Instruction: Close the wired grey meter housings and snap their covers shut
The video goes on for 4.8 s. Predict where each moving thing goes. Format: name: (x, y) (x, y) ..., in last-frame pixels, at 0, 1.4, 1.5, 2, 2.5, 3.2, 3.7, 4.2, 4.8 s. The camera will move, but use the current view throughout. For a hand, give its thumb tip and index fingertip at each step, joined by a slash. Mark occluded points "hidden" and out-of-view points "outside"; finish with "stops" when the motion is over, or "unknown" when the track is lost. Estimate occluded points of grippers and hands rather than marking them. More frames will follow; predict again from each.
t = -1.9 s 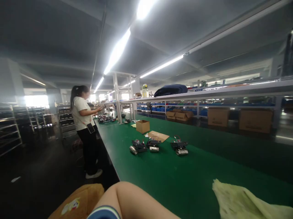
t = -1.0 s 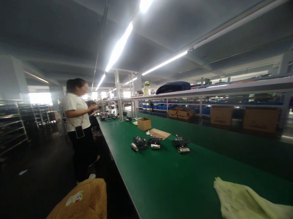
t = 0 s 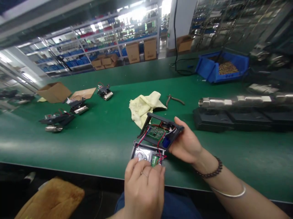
grey meter housing with metal pipe fitting: (155, 145) (162, 145) (161, 146) (159, 154) (152, 161) (149, 169) (149, 168) (148, 173) (144, 174)
left hand: (160, 167)/(163, 170) (152, 160)/(156, 143) (152, 160)/(154, 144) (152, 165)/(147, 149) (152, 167)/(152, 153) (150, 180)/(127, 156) (150, 182)/(134, 160) (150, 184)/(133, 163) (146, 191)/(124, 154)
right hand: (172, 118)/(159, 127) (176, 132)/(158, 138) (176, 133)/(157, 137) (176, 152)/(159, 138) (152, 179)/(149, 148) (153, 185)/(145, 155) (156, 184)/(142, 157) (155, 187)/(141, 160) (153, 190)/(142, 163)

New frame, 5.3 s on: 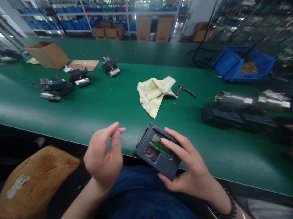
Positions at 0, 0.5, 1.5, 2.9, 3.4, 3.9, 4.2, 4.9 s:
grey meter housing with metal pipe fitting: (158, 151) (159, 149) (163, 145) (162, 144) (161, 144) (161, 142) (160, 145) (160, 144)
left hand: (125, 139)/(128, 128) (123, 151)/(130, 135) (142, 149)/(149, 127) (145, 154)/(156, 134) (142, 152)/(153, 135) (130, 146)/(130, 134) (153, 166)/(140, 124) (157, 161)/(144, 121)
right hand: (163, 167)/(160, 142) (163, 165)/(165, 140) (163, 166)/(172, 133) (162, 163)/(172, 131) (162, 163)/(170, 131) (166, 160)/(172, 127) (167, 161)/(159, 135) (166, 156)/(156, 133)

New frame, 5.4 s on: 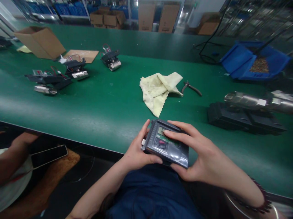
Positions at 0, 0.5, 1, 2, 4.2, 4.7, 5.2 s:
grey meter housing with metal pipe fitting: (167, 144) (166, 141) (166, 142) (160, 171) hidden (213, 106) (213, 106)
grey meter housing with metal pipe fitting: (49, 82) (49, 82) (49, 82) (49, 82) (52, 88) (100, 130) hidden
left hand: (163, 164)/(148, 120) (163, 159)/(150, 120) (164, 161)/(151, 120) (153, 186)/(150, 157) (55, 91)/(54, 92) (108, 130)/(109, 126) (153, 147)/(144, 128)
right hand: (174, 158)/(164, 134) (174, 154)/(164, 131) (174, 154)/(163, 131) (170, 190)/(162, 161) unknown

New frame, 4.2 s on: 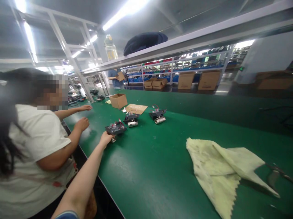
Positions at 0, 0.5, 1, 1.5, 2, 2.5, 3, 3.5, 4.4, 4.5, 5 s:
grey meter housing with metal pipe fitting: (116, 130) outside hidden hidden hidden hidden hidden hidden hidden hidden hidden
left hand: (116, 131)/(115, 131) (151, 204)/(150, 192) outside outside unknown

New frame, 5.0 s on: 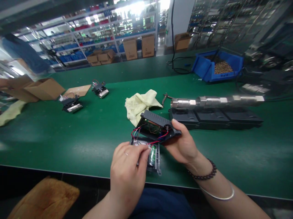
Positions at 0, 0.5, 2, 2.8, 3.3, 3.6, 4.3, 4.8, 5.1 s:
grey meter housing with metal pipe fitting: (151, 139) (150, 140) (146, 146) (147, 150) (147, 155) (146, 163) (145, 166) (145, 168) (145, 171)
left hand: (146, 149)/(148, 149) (151, 157)/(159, 152) (147, 157)/(152, 145) (148, 164)/(155, 156) (146, 168)/(131, 137) (143, 182)/(135, 137) (142, 190)/(136, 140) (149, 194)/(131, 142) (148, 179)/(130, 144)
right hand: (171, 119)/(157, 123) (171, 120)/(157, 125) (152, 149)/(143, 135) (152, 163)/(150, 137) (151, 171)/(146, 145) (153, 178)/(142, 152) (154, 178)/(138, 157) (154, 177)/(138, 158) (155, 184)/(138, 165)

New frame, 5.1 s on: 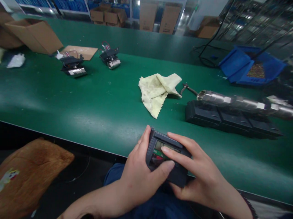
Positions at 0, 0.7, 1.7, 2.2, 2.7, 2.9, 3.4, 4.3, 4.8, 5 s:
grey meter housing with metal pipe fitting: (167, 157) (165, 158) (166, 159) (166, 157) (167, 152) (168, 151) (173, 153) (173, 156) (170, 157) (173, 158)
left hand: (170, 165)/(149, 127) (130, 136)/(129, 119) (125, 142)/(131, 135) (158, 213)/(174, 208) (148, 165)/(147, 151) (132, 162)/(132, 158) (147, 171)/(168, 160) (151, 180)/(159, 169) (147, 169)/(151, 173) (125, 143)/(118, 159)
right hand: (174, 170)/(163, 150) (174, 169)/(163, 148) (176, 169)/(163, 150) (175, 169)/(170, 138) (174, 166)/(168, 136) (175, 167)/(172, 135) (174, 167)/(183, 139) (175, 170)/(185, 143) (172, 171)/(183, 145) (173, 172)/(184, 145)

